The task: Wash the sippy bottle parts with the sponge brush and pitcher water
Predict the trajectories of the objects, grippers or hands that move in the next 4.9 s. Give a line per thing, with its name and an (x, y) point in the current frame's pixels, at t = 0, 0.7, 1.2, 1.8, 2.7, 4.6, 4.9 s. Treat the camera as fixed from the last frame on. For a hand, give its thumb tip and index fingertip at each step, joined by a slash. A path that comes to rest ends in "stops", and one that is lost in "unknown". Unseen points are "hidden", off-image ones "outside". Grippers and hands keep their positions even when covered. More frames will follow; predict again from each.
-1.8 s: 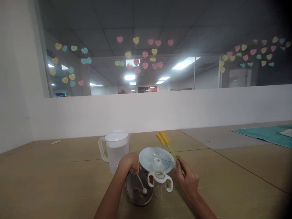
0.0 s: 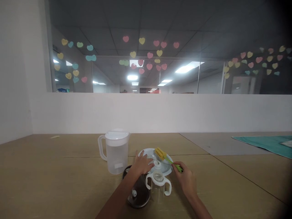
yellow sponge brush with green handle: (167, 159) (164, 162) (165, 158) (169, 160) (170, 160) (171, 165) (169, 166)
clear bottle cap: (150, 159) (149, 156) (151, 149) (136, 169) hidden hidden (142, 182)
left hand: (155, 163)/(154, 160) (148, 160)/(150, 151) (149, 144)/(152, 145) (136, 169)/(141, 155) (148, 168)/(153, 170) (159, 168)/(157, 169) (159, 169)/(154, 169)
right hand: (174, 162)/(173, 164) (174, 160)/(174, 164) (176, 160)/(177, 163) (180, 161)/(181, 165) (181, 160)/(182, 165) (179, 161)/(176, 165) (181, 159)/(176, 165)

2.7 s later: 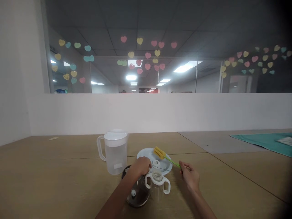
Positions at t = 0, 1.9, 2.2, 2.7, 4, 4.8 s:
white bottle collar with nipple: (156, 164) (155, 164) (151, 164) (150, 164) (145, 153) (139, 187)
left hand: (147, 167)/(152, 169) (158, 167)/(156, 168) (157, 168)/(153, 168) (157, 167)/(150, 168) (148, 157)/(148, 151) (143, 187)/(143, 175)
right hand: (179, 159)/(180, 164) (177, 160)/(174, 164) (179, 158)/(175, 164) (181, 158)/(177, 163) (182, 156)/(181, 160) (182, 160)/(182, 162)

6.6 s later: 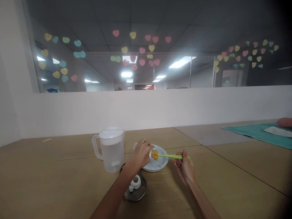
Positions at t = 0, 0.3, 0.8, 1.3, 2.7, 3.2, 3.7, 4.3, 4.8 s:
yellow sponge brush with green handle: (167, 156) (163, 157) (178, 154) (170, 159) (171, 167) stops
clear straw with white weight: (130, 187) (130, 187) (130, 187) hidden hidden (133, 154) (148, 148) (151, 149) (157, 152)
clear sippy bottle with white handles: (144, 153) (146, 155) (137, 148) (159, 164) (154, 186) stops
thin wire straw brush: (157, 164) (157, 164) (157, 164) hidden (151, 161) (161, 158) (164, 153) stops
left hand: (148, 154)/(153, 149) (150, 157)/(155, 150) (143, 150)/(148, 145) (164, 161)/(159, 148) unknown
right hand: (184, 149)/(178, 154) (174, 151)/(170, 154) (193, 158)/(192, 162) (170, 166)/(171, 167) (157, 168)/(156, 166) (174, 153)/(171, 154) (185, 149)/(182, 153) (186, 149)/(183, 153) (175, 152)/(173, 154)

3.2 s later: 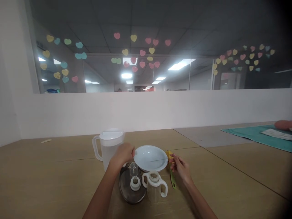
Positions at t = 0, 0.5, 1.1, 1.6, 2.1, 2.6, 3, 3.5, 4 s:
clear straw with white weight: (133, 155) (148, 149) (151, 150) (156, 154) (160, 156) (161, 159) (159, 156) (155, 149) (148, 156)
thin wire straw brush: (161, 159) (164, 154) (165, 155) (165, 156) (163, 156) (149, 156) (159, 159) stops
left hand: (131, 153)/(134, 154) (145, 149)/(149, 149) (151, 150)/(152, 151) (156, 154)/(159, 155) (159, 156)/(162, 156) (160, 159)/(163, 158) (159, 156)/(161, 155) (154, 150)/(156, 150) (145, 157)/(148, 158)
right hand: (173, 154)/(170, 156) (184, 150)/(182, 154) (186, 151)/(183, 155) (175, 153)/(172, 155) (171, 154)/(166, 154) (168, 156)/(166, 167) (182, 152)/(181, 165) (197, 158)/(195, 169) (187, 155)/(183, 167)

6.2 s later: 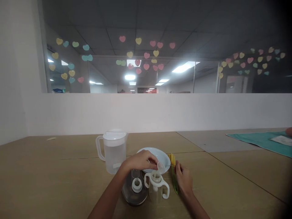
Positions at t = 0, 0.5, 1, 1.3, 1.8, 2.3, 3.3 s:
clear straw with white weight: (158, 172) (154, 183) stops
white bottle collar with nipple: (137, 185) (137, 185) (137, 171) (166, 163) (183, 174) (183, 175) (160, 167)
clear sippy bottle with white handles: (156, 189) (156, 189) (156, 189) (156, 189) (156, 189) (156, 189) (151, 184)
left hand: (159, 168)/(161, 169) (136, 178)/(138, 173) (138, 164)/(141, 163) (166, 158)/(164, 158) (186, 183)/(184, 179) (185, 184)/(183, 183) (154, 181)/(152, 173)
right hand: (177, 160)/(173, 169) (174, 160)/(173, 169) (175, 159)/(177, 160) (167, 170)/(176, 158) (180, 176)/(186, 172) (182, 181)/(187, 174) (159, 170)/(161, 162)

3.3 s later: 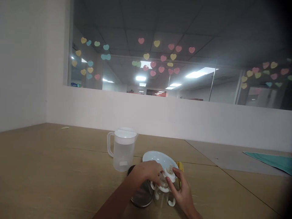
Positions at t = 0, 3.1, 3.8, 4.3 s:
clear straw with white weight: (159, 190) hidden (162, 195) hidden
clear sippy bottle with white handles: (163, 191) (170, 192) (169, 194) (170, 196)
left hand: (162, 188)/(159, 179) (167, 197)/(168, 178) (164, 194)/(167, 174) (163, 194)/(170, 177)
right hand: (168, 177)/(171, 170) (174, 180)/(173, 174) (175, 187)/(172, 185) (173, 180)/(171, 175)

